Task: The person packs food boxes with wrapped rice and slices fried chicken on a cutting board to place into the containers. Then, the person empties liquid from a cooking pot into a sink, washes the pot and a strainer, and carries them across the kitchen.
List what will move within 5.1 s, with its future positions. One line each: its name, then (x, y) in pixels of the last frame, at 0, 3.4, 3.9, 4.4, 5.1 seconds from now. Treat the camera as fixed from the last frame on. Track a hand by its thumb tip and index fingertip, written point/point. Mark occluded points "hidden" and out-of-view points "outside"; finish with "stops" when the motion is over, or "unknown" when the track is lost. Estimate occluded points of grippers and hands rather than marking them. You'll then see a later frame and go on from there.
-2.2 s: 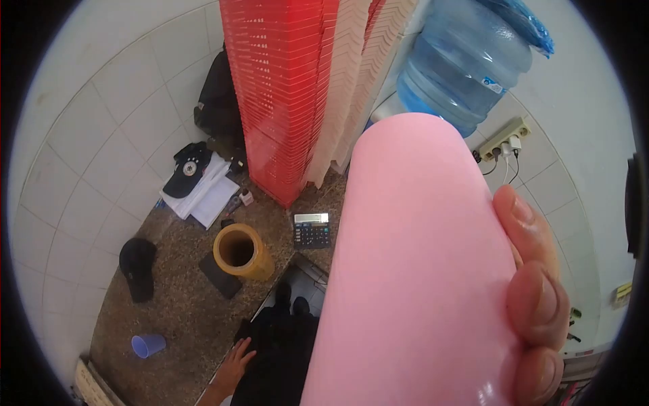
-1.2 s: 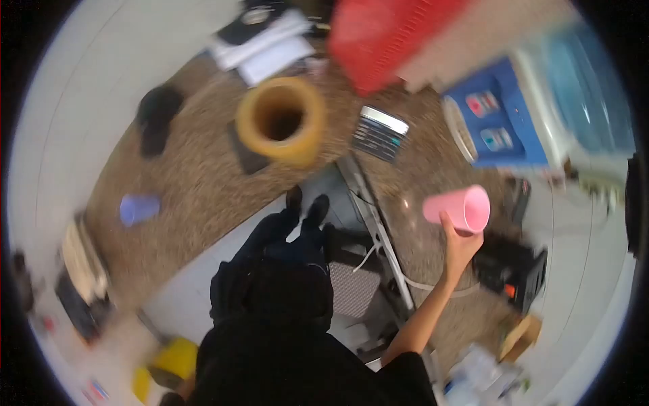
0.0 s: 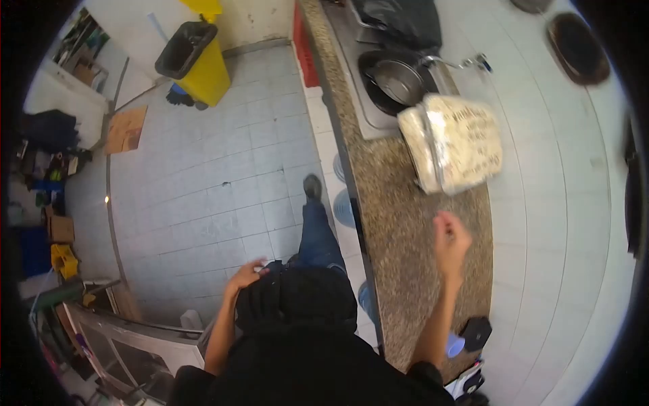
two-handled metal pot with wire strainer: (398, 82) hidden (383, 54) (379, 49) (387, 56)

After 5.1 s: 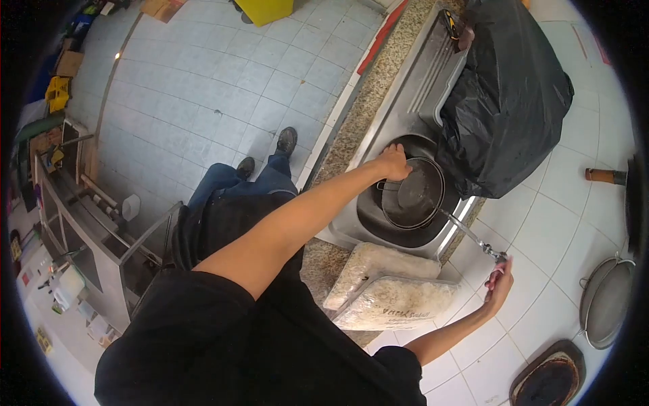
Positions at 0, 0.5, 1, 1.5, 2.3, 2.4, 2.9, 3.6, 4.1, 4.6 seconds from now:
two-handled metal pot with wire strainer: (412, 192) (412, 193) (416, 205) (385, 188) (122, 15) (110, 7) hidden hidden hidden hidden
left hand: (412, 166)/(397, 143) (406, 164)/(394, 147) (404, 164)/(399, 157) (351, 130)/(350, 126) (89, 38)/(95, 37) (79, 31)/(84, 31) unknown
right hand: (501, 259)/(492, 266) (440, 208)/(435, 210) (445, 223)/(437, 226) (433, 211)/(425, 213) outside outside unknown

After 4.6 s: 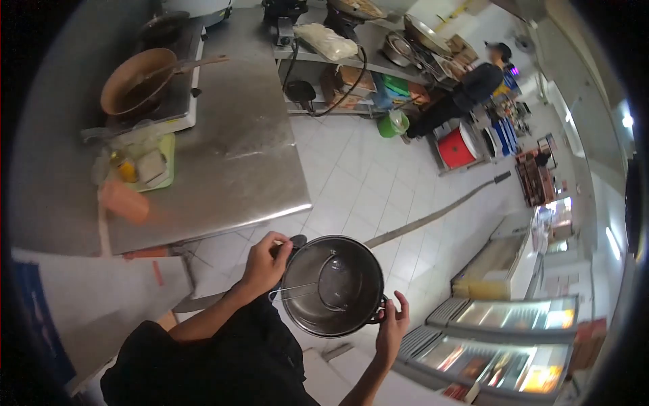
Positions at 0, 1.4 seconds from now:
two-handled metal pot with wire strainer: (332, 286) outside
left hand: (289, 242)/(285, 242) outside
right hand: (389, 299)/(395, 290) (342, 3)/(345, 3)

